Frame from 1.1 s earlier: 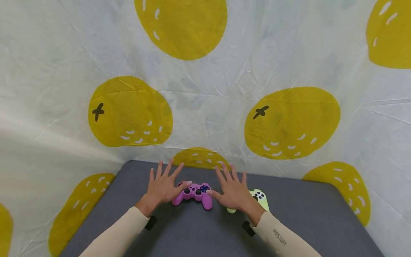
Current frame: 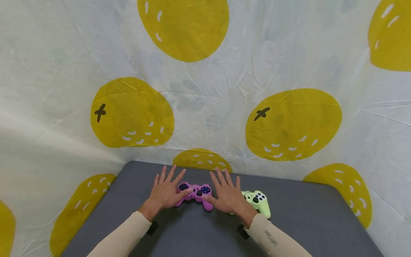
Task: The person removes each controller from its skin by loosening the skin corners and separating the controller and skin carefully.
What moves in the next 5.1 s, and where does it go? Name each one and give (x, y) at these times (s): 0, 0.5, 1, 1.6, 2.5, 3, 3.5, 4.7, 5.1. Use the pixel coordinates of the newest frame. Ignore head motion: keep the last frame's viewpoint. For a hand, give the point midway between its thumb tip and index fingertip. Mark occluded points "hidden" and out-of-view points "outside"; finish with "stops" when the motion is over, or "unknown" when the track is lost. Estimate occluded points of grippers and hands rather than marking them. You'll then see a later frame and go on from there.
right hand: (211, 185) (209, 186) (206, 187) (205, 188) (205, 190) (205, 191) (208, 189) stops

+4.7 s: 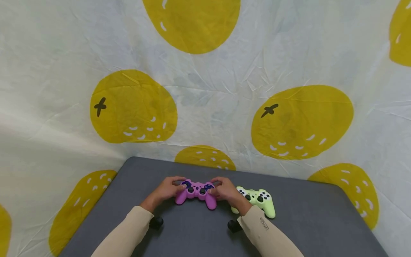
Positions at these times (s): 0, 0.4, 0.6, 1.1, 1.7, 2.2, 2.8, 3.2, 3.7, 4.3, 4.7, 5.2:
blue game controller in pink skin: (197, 191) (197, 191) (197, 191) (197, 190) (197, 188) (198, 186) (197, 184) (197, 184) (198, 183) (199, 182) stops
left hand: (190, 184) (190, 184) (190, 185) (190, 184) (191, 182) (191, 179) (191, 178) (191, 177) (192, 175) (192, 174) stops
right hand: (212, 188) (213, 189) (213, 189) (213, 189) (213, 187) (214, 185) (214, 183) (215, 182) (216, 181) (216, 181) (216, 180) (215, 177)

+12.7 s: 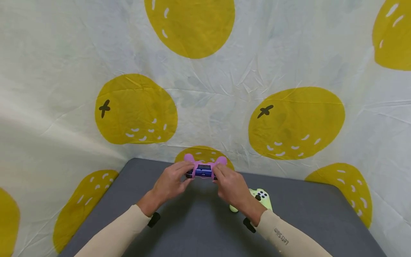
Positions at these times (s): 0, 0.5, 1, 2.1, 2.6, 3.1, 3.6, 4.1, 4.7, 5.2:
blue game controller in pink skin: (204, 169) (205, 168) (205, 168) (206, 173) (205, 176) (206, 179) stops
left hand: (198, 175) (199, 175) (199, 176) (199, 181) (199, 184) (199, 187) stops
right hand: (217, 177) (217, 176) (217, 177) (218, 180) (217, 184) (218, 186) (217, 188) stops

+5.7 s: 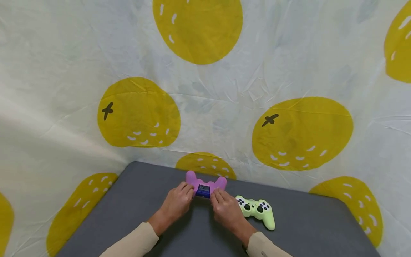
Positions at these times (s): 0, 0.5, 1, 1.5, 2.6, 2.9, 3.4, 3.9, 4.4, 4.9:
right hand: (216, 198) (214, 199) (212, 199) (212, 200) (211, 200) (211, 200) (211, 201) stops

